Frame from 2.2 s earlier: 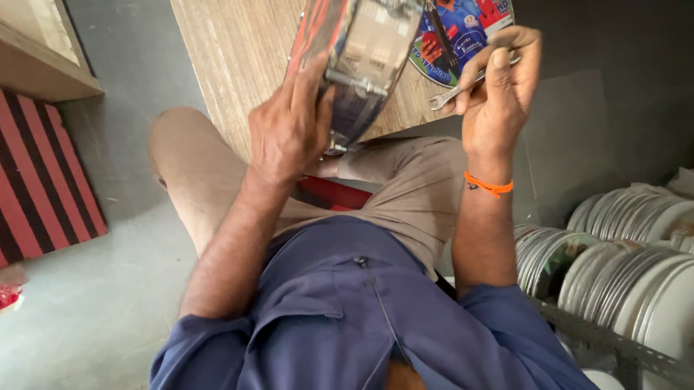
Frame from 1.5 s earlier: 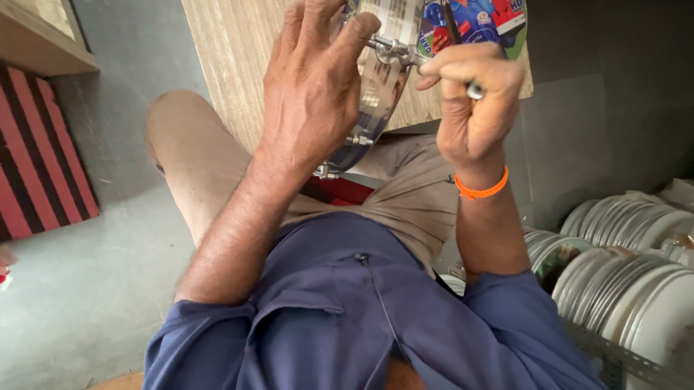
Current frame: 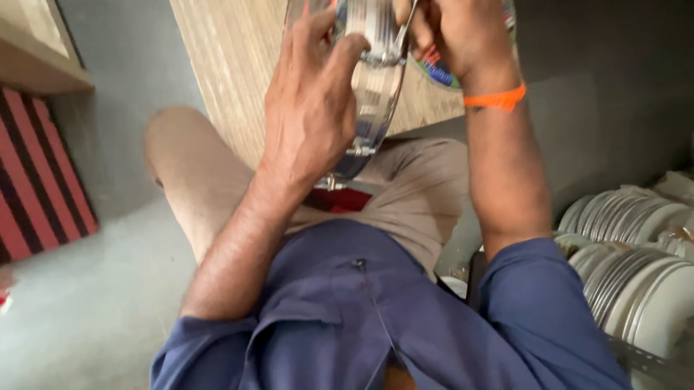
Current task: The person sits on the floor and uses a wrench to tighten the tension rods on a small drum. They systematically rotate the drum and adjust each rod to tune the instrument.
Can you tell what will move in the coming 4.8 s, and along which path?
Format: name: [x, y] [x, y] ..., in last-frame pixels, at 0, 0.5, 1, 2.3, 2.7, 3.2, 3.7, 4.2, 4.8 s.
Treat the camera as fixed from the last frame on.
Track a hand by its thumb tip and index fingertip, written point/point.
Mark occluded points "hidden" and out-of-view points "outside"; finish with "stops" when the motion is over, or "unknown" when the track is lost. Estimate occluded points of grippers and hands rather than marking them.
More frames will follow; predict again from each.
small steel wrench: [408, 19] [400, 98] [419, 21] [421, 80] [399, 102] [446, 19] [446, 90] [421, 59] [393, 114]
left hand: [332, 80]/[356, 42] [330, 81]/[353, 45] [338, 104]/[318, 53] [329, 77]/[352, 44] [322, 82]/[349, 49] [326, 82]/[354, 53] [325, 90]/[350, 61] stops
right hand: outside [388, 105]/[393, 104] outside [424, 93]/[430, 94] [369, 115]/[373, 125] outside [440, 91]/[472, 72] [429, 50]/[418, 58] [378, 134]/[379, 142]

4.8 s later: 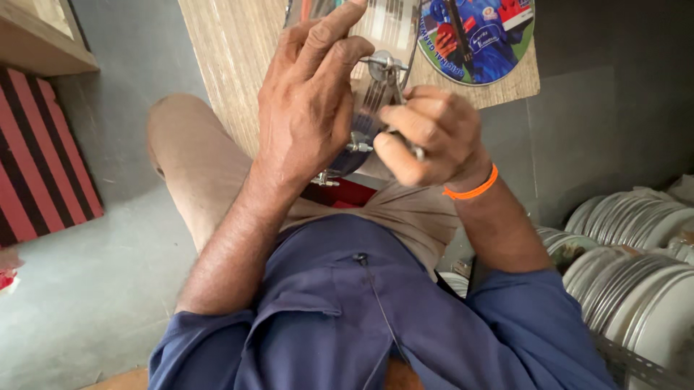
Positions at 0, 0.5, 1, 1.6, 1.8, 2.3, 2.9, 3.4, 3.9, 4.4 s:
small chrome drum with printed head: [363, 78] [353, 82] [358, 70] [293, 126] [329, 72] [329, 84] [337, 76] [335, 79] stops
small steel wrench: [401, 108] [398, 22] [385, 59] [369, 104] [455, 91] [410, 99] [389, 30] [385, 119] [399, 41] [388, 111]
left hand: [333, 84]/[358, 56] [324, 65]/[351, 34] [340, 130]/[319, 73] [231, 138]/[208, 120] [298, 79]/[299, 36] [301, 69]/[321, 48] [311, 81]/[329, 65] stops
right hand: [385, 129]/[385, 138] outside/[408, 19] outside/[415, 6] [371, 84]/[362, 54] [458, 88]/[459, 64] [415, 103]/[419, 97] outside/[387, 18] [360, 141]/[370, 142] [433, 2]/outside [375, 98]/[376, 95]

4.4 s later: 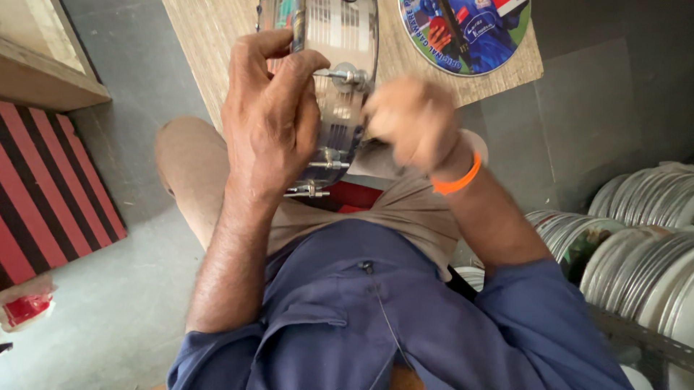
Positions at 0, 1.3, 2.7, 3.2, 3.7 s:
small chrome drum with printed head: [327, 87] [320, 81] [308, 83] [310, 85] [336, 79]
small steel wrench: [382, 108] [382, 12] [384, 142] outside [479, 61]
left hand: [304, 83]/[318, 67] [319, 136]/[280, 99] [360, 93]/[362, 48] [348, 77]/[356, 32] [343, 77]/[328, 29]
right hand: [368, 97]/[368, 94] outside [374, 138]/[363, 151] outside [506, 49]/[508, 38]

